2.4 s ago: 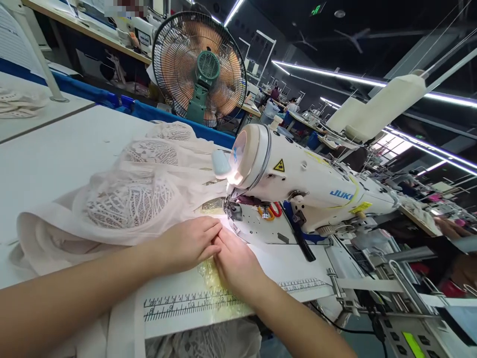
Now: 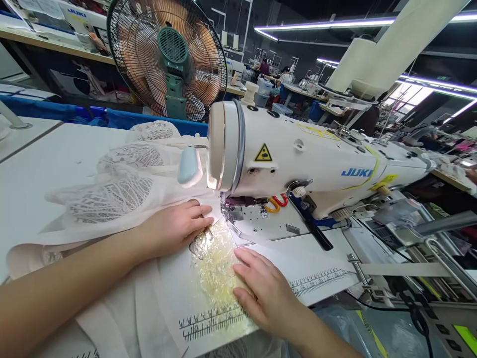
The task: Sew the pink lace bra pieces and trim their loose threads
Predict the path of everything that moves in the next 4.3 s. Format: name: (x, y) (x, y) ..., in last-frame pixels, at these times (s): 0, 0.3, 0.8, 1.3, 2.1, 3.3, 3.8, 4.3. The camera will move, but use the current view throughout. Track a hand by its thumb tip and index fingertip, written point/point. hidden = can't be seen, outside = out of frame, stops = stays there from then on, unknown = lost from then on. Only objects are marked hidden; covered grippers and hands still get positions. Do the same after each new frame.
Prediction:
pink lace bra piece: (112, 231) (115, 233) (128, 240) (113, 251) (117, 233) (126, 227) (125, 219) (126, 210)
left hand: (206, 224)/(214, 225) (206, 218)/(212, 217) (84, 231)/(116, 225) (91, 206)/(91, 233) unknown
right hand: (240, 289)/(233, 273) (187, 333)/(188, 308) outside (233, 264)/(228, 272) (200, 276)/(199, 255) (215, 299)/(218, 255) (211, 288)/(217, 247) (203, 270)/(213, 235)

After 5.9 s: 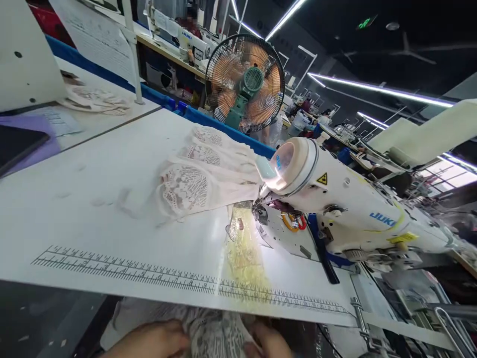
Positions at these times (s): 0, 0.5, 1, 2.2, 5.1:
pink lace bra piece: hidden (209, 317) (177, 216) (189, 199) (194, 202)

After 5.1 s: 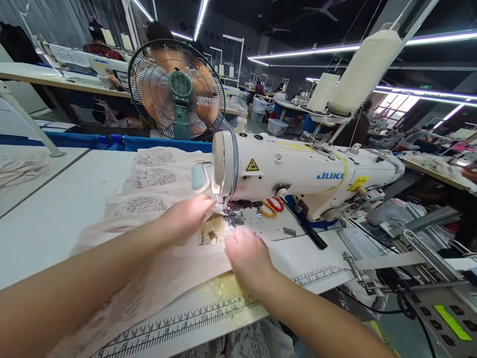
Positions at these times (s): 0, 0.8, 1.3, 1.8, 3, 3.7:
pink lace bra piece: (142, 249) (138, 231) (138, 233) (139, 233) (135, 234) (135, 231)
right hand: (231, 250)/(227, 253) (203, 272)/(200, 257) (214, 276)/(206, 273) (228, 286)/(223, 259) (228, 268)/(227, 247) (225, 263)/(226, 240)

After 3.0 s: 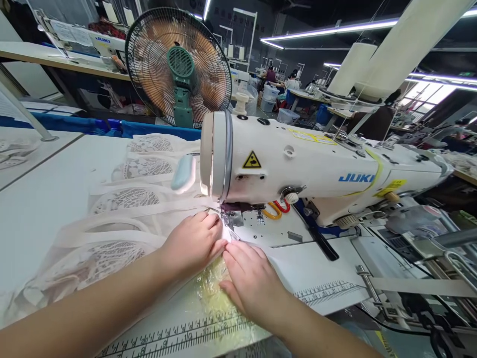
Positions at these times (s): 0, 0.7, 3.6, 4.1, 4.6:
pink lace bra piece: (123, 229) (124, 225) (154, 163) stops
pink lace bra piece: hidden hidden outside (106, 276) (112, 263)
left hand: (223, 238)/(218, 232) (221, 228)/(217, 228) unknown
right hand: (219, 280)/(220, 254) (217, 273)/(221, 245) outside/(236, 353) (212, 236)/(209, 236) (229, 266)/(218, 255)

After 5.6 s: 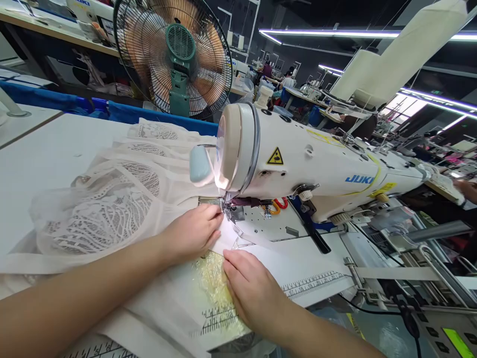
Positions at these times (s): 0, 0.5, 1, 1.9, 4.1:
pink lace bra piece: (106, 249) (104, 250) (114, 248) (121, 235) (116, 232)
left hand: (219, 229)/(222, 224) (216, 231)/(222, 223) (206, 243)/(219, 243) (207, 228)/(217, 226) (206, 231)/(211, 229)
right hand: (234, 281)/(219, 265) (230, 278)/(218, 261) (222, 269)/(211, 253) (228, 274)/(218, 272) (198, 271)/(198, 244)

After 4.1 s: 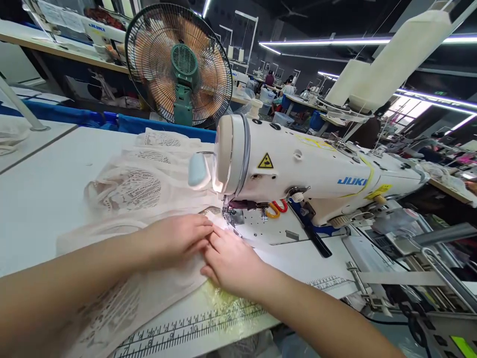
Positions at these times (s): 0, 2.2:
pink lace bra piece: (123, 234) (145, 210)
left hand: (206, 234)/(211, 232) (211, 246)/(218, 242)
right hand: (198, 273)/(199, 246) (208, 269)/(216, 235)

